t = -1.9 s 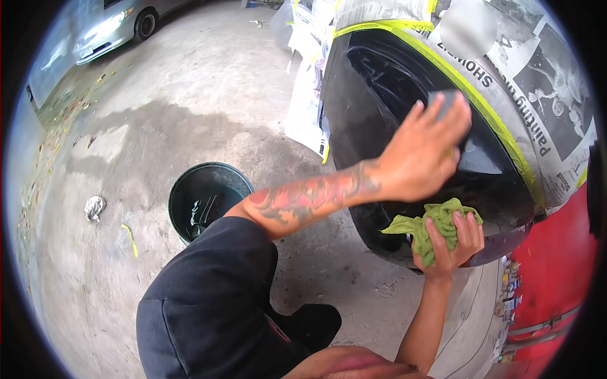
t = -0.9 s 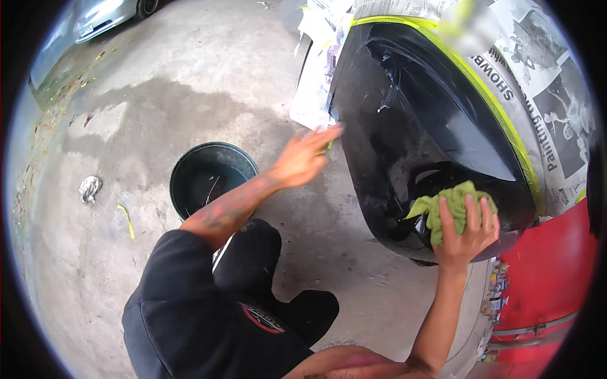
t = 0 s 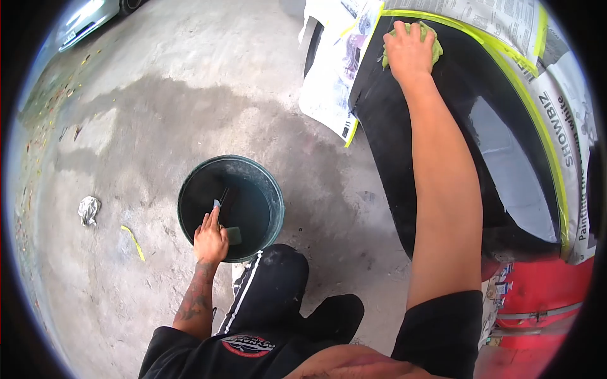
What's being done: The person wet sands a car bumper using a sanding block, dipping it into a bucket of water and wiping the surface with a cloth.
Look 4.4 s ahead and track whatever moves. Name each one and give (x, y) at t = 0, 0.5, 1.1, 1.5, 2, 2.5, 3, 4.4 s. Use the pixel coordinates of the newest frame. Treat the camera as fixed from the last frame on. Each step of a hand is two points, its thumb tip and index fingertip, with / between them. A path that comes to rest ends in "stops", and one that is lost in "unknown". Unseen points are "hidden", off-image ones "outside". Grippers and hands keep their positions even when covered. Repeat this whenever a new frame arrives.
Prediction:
sanding block wrapped in gray sandpaper: (216, 210) (226, 211) (366, 153) (507, 218) (523, 222) (337, 223) (236, 239) (542, 261)
green cloth: (413, 45) (454, 228) (490, 269) (491, 272) (520, 265) (470, 255) (518, 268) (412, 287)
left hand: (220, 229)/(214, 206) (231, 222)/(228, 217) (346, 176)/(373, 134) (481, 233)/(525, 223) (487, 230)/(530, 236) (337, 222)/(356, 192) (233, 249)/(235, 229) (524, 267)/(543, 269)
right hand: (398, 48)/(393, 41) (435, 231)/(434, 227) (480, 268)/(488, 266) (478, 274)/(488, 269) (507, 260)/(530, 262) (456, 259)/(461, 256) (523, 260)/(537, 265) (406, 278)/(455, 282)

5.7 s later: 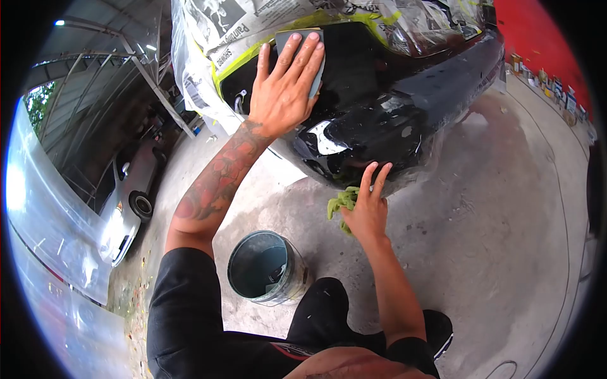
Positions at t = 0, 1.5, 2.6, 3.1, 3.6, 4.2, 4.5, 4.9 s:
sanding block wrapped in gray sandpaper: (301, 59) (368, 91) (352, 90) (322, 56) (302, 78) (288, 124) (282, 87) (278, 74)
left hand: (313, 86)/(321, 47) (369, 122)/(384, 92) (353, 117)/(371, 89) (329, 81)/(346, 48) (317, 107)/(325, 71) (304, 139)/(302, 108) (303, 112)/(296, 76) (301, 97)/(290, 59)

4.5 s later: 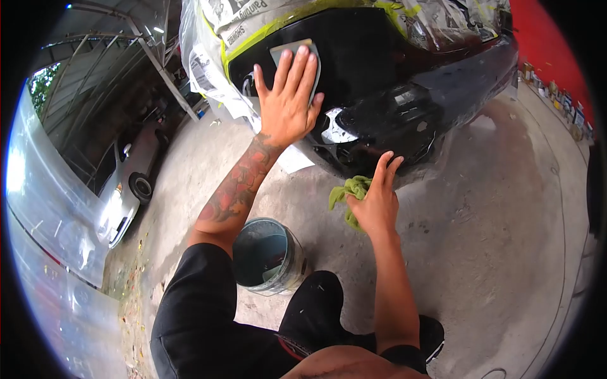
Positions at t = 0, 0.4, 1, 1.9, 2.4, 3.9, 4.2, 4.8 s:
sanding block wrapped in gray sandpaper: (297, 68) (295, 53) (286, 60) (350, 40) (400, 105) (339, 144) (308, 137) (288, 115)
green cloth: (353, 197) (351, 196) (352, 196) (348, 193) (352, 195) (357, 211) (353, 199) (353, 197)
left hand: (317, 96)/(314, 58) (317, 80)/(309, 39) (292, 87)/(304, 46) (343, 76)/(373, 38) (401, 139)/(418, 105) (356, 166)/(348, 128) (326, 144)/(299, 118) (309, 127)/(286, 97)

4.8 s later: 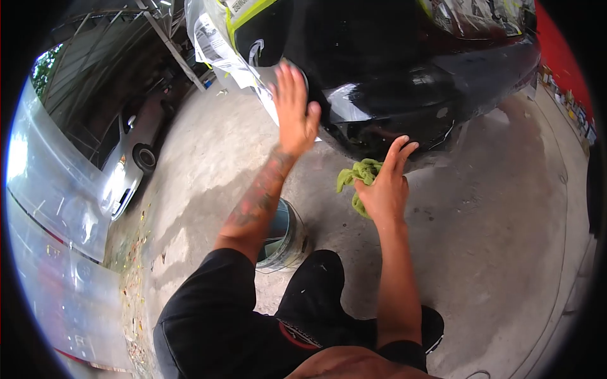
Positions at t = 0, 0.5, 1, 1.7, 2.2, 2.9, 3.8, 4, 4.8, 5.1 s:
sanding block wrapped in gray sandpaper: (296, 87) (302, 104) (304, 78) (358, 14) (366, 17) (337, 64) (429, 92) (358, 115) (335, 126) (318, 110)
left hand: (318, 102)/(294, 68) (320, 122)/(312, 86) (322, 100)/(319, 64) (365, 37)/outside (370, 41)/(393, 3) (336, 98)/(365, 64) (425, 114)/(450, 93) (355, 141)/(379, 114) (352, 144)/(346, 106) (339, 120)/(314, 93)

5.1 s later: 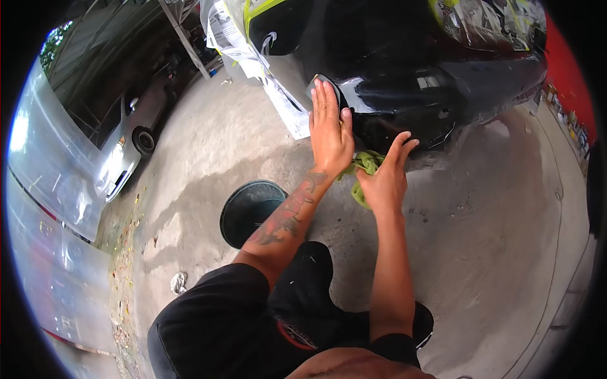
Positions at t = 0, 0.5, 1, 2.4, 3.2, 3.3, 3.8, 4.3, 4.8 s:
sanding block wrapped in gray sandpaper: (328, 99) (325, 112) hidden (335, 98) (380, 82) (369, 87) (347, 64) (335, 56) (329, 88)
left hand: (347, 110)/(326, 82) (343, 123)/(319, 101) unknown

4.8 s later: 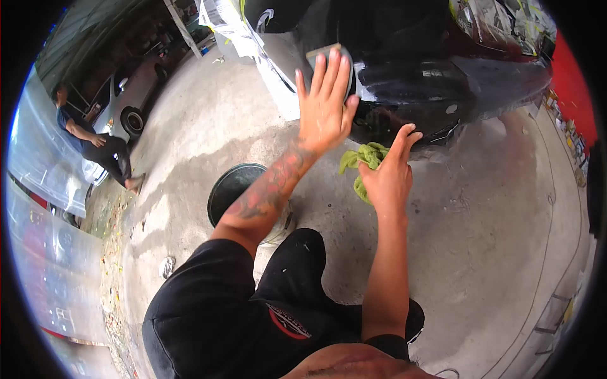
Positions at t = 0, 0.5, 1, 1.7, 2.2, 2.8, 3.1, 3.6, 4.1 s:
sanding block wrapped in gray sandpaper: (331, 72) (311, 90) (326, 88) (311, 87) (318, 86) (360, 46) (338, 73) (377, 73) (345, 74)
left hand: (354, 97)/(344, 59) (330, 100)/(306, 73) (347, 101)/(321, 72) (327, 94)/(303, 70) (338, 101)/(318, 65) (374, 80)/(383, 38) (345, 102)/(360, 66) (377, 106)/(400, 73) (344, 106)/(367, 72)

